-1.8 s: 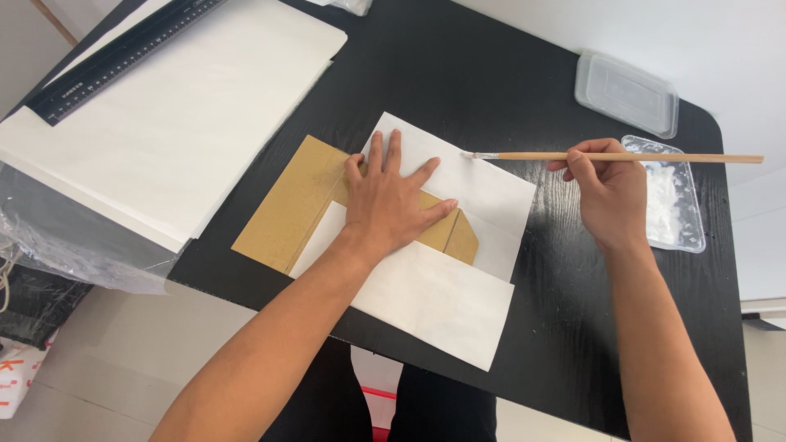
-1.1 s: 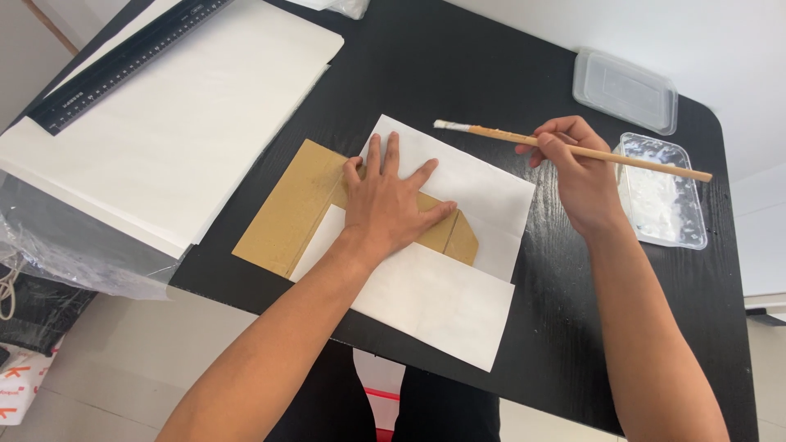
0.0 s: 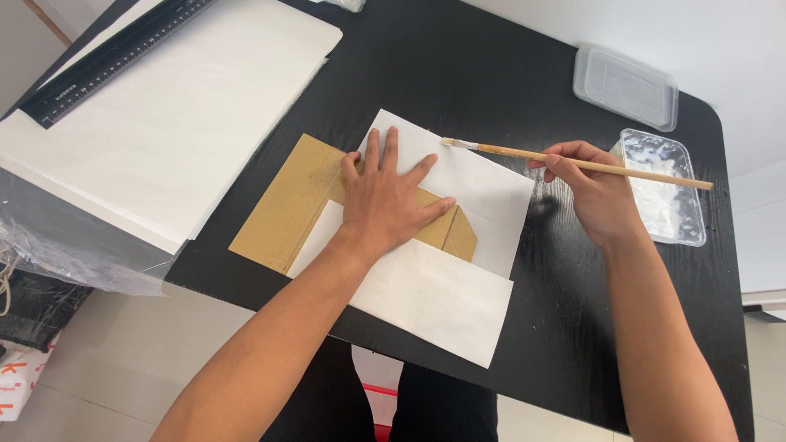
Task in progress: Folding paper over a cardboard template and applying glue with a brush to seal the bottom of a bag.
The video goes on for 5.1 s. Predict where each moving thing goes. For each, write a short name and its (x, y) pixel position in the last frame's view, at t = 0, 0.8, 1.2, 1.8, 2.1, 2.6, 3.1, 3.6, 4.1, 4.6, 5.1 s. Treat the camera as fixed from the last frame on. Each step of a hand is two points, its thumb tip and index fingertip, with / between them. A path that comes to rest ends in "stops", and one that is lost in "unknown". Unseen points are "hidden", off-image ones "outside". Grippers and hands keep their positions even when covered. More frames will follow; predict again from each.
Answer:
wooden glue brush: (577, 163) (562, 152) (586, 164) (600, 159) (570, 119) (547, 103) (551, 105) (552, 106) (561, 116) (553, 104) (555, 105)
folded white paper: (421, 241) (421, 241) (422, 240) (401, 253) (405, 259) (410, 259) stops
left hand: (455, 198)/(432, 159) (454, 197)/(434, 155) (453, 197)/(433, 156) (442, 219)/(436, 174) (449, 231)/(442, 181) stops
right hand: (544, 156)/(539, 152) (530, 146)/(527, 149) (552, 157)/(549, 160) (584, 157)/(580, 150) (565, 121)/(557, 116) (537, 106)/(527, 105) (544, 107)/(535, 105) (542, 109)/(533, 107) (554, 118)/(547, 115) (545, 109)/(534, 106) (549, 108)/(540, 106)

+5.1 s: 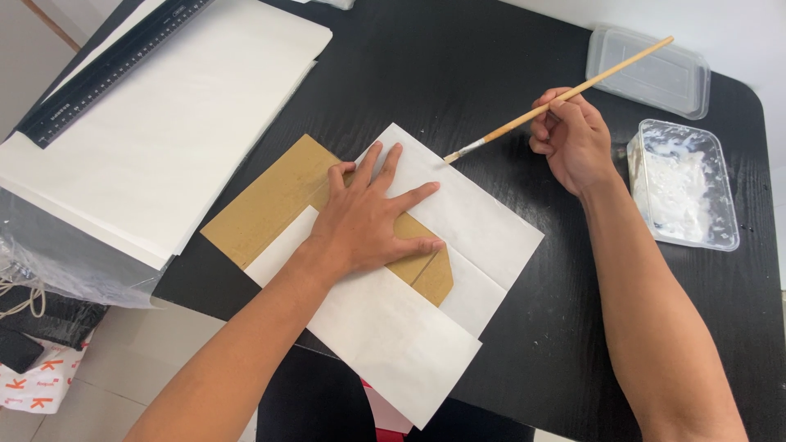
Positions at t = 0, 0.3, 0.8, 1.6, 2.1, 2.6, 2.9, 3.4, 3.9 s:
wooden glue brush: (558, 99) (561, 101) (561, 101) (559, 101) (562, 103) (568, 103) (570, 103) (594, 99) (650, 280)
left hand: (443, 245)/(436, 189) (444, 245)/(435, 189) (444, 246)/(435, 189) (444, 246)/(434, 190) (444, 245)/(434, 189) (445, 246)/(434, 188) (444, 245)/(435, 188) (444, 247)/(434, 190) (433, 220)/(422, 172)
right hand: (551, 103)/(540, 101) (554, 103)/(544, 102) (556, 103)/(547, 102) (553, 103)/(543, 103) (554, 103)/(546, 105) (559, 105)/(552, 106) (561, 105)/(556, 108) (588, 99)/(580, 100) (593, 226)/(596, 223)

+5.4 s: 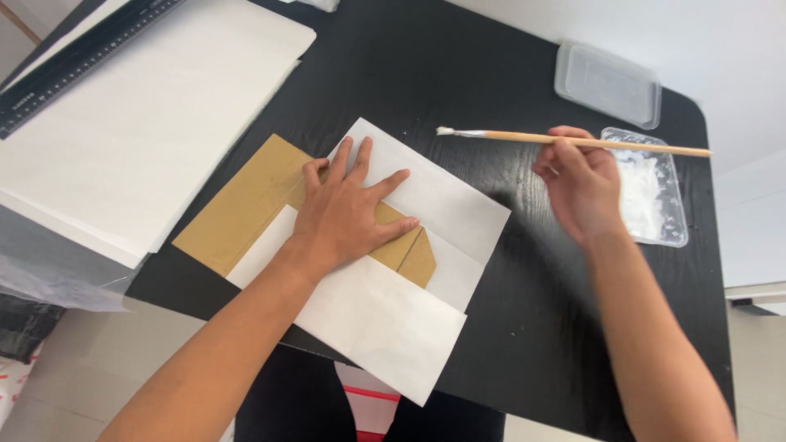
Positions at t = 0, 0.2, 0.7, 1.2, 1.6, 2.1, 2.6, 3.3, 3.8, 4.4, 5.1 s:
wooden glue brush: (574, 141) (563, 119) (555, 104) (550, 103) (552, 107) (550, 108) (547, 103) (545, 103) (546, 105) (548, 105) (553, 102)
right hand: (566, 136)/(554, 131) (557, 113)/(542, 120) (548, 98)/(531, 112) (543, 99)/(522, 114) (542, 99)/(529, 114) (538, 108)/(525, 110) (528, 111)/(515, 120) (527, 112)/(514, 121) (528, 111)/(517, 120) (529, 112)/(527, 121) (529, 112)/(527, 120)

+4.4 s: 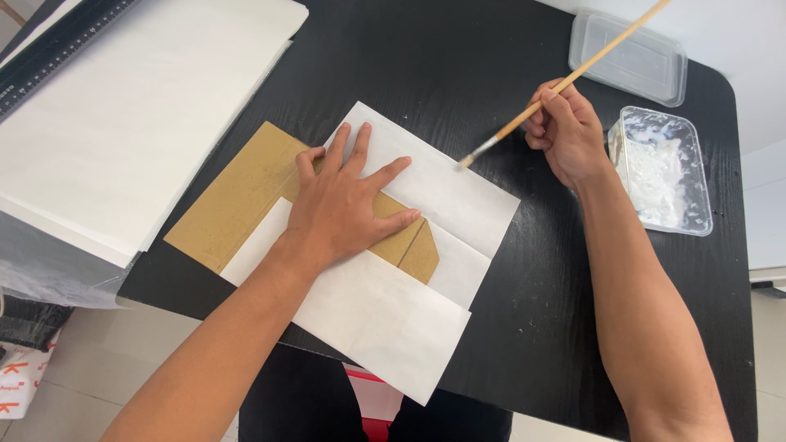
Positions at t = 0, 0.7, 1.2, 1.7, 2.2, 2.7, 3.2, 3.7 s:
wooden glue brush: (564, 83) (569, 81) (568, 82) (640, 191) (595, 295) (674, 152) (667, 159) (669, 162)
right hand: (542, 92)/(540, 102) (542, 92)/(540, 101) (540, 94)/(537, 105) (591, 148)/(590, 149) (559, 235)/(554, 233) (633, 154)/(626, 155) (593, 160)/(594, 165) (601, 162)/(603, 172)

